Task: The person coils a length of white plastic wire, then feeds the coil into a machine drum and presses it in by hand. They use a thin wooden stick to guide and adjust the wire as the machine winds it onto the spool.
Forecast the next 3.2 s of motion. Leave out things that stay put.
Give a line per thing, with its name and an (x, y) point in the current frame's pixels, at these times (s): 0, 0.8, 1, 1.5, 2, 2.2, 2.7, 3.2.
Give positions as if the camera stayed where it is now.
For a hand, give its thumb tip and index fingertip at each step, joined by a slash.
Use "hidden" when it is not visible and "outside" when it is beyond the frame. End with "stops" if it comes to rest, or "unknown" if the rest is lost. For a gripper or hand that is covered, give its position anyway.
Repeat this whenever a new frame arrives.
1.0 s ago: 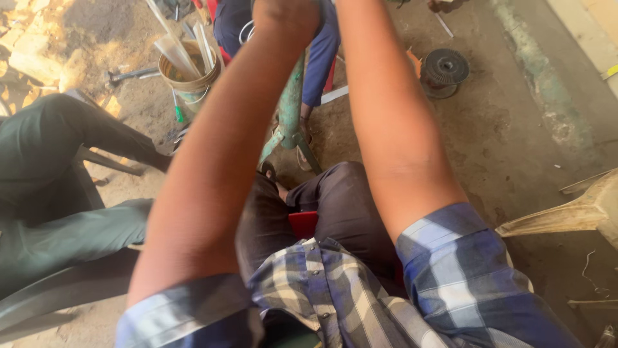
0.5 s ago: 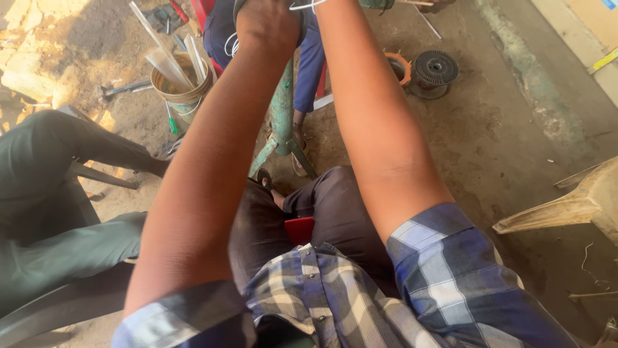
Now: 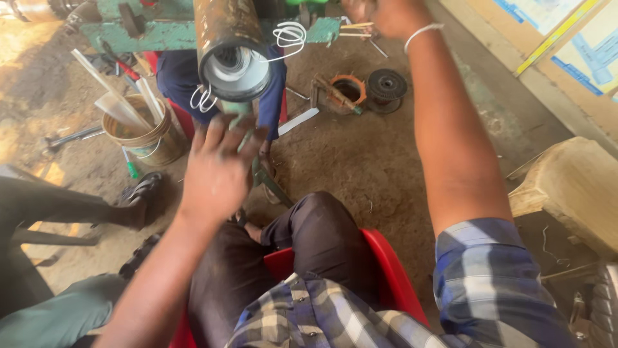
thin wooden stick: (355, 35) (359, 35) (364, 34) (358, 33) (482, 129) (469, 135) (431, 154) (376, 181)
left hand: (246, 156)/(261, 126) (236, 202)/(240, 179) (245, 179)/(245, 156) (262, 107)/(259, 66) (252, 179)/(258, 164) (323, 200)/(323, 176) (287, 173)/(288, 167) (272, 90)/(266, 65)
right hand: (365, 16)/(364, 12) (364, 28)/(364, 25) (386, 20)/(393, 15) (372, 28)/(383, 26) (577, 48)/(596, 44) (398, 151)/(408, 131) (298, 178)/(305, 162) (311, 102)/(301, 65)

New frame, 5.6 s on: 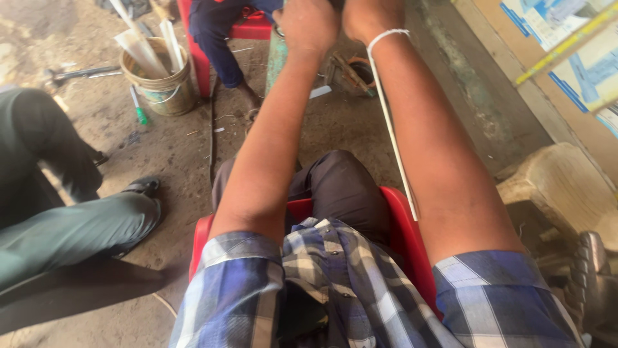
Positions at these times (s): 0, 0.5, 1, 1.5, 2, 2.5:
right hand: outside/(358, 1) (353, 5)/(357, 8) (326, 6)/(334, 10) (342, 18)/outside (350, 15)/outside (342, 9)/(344, 3)

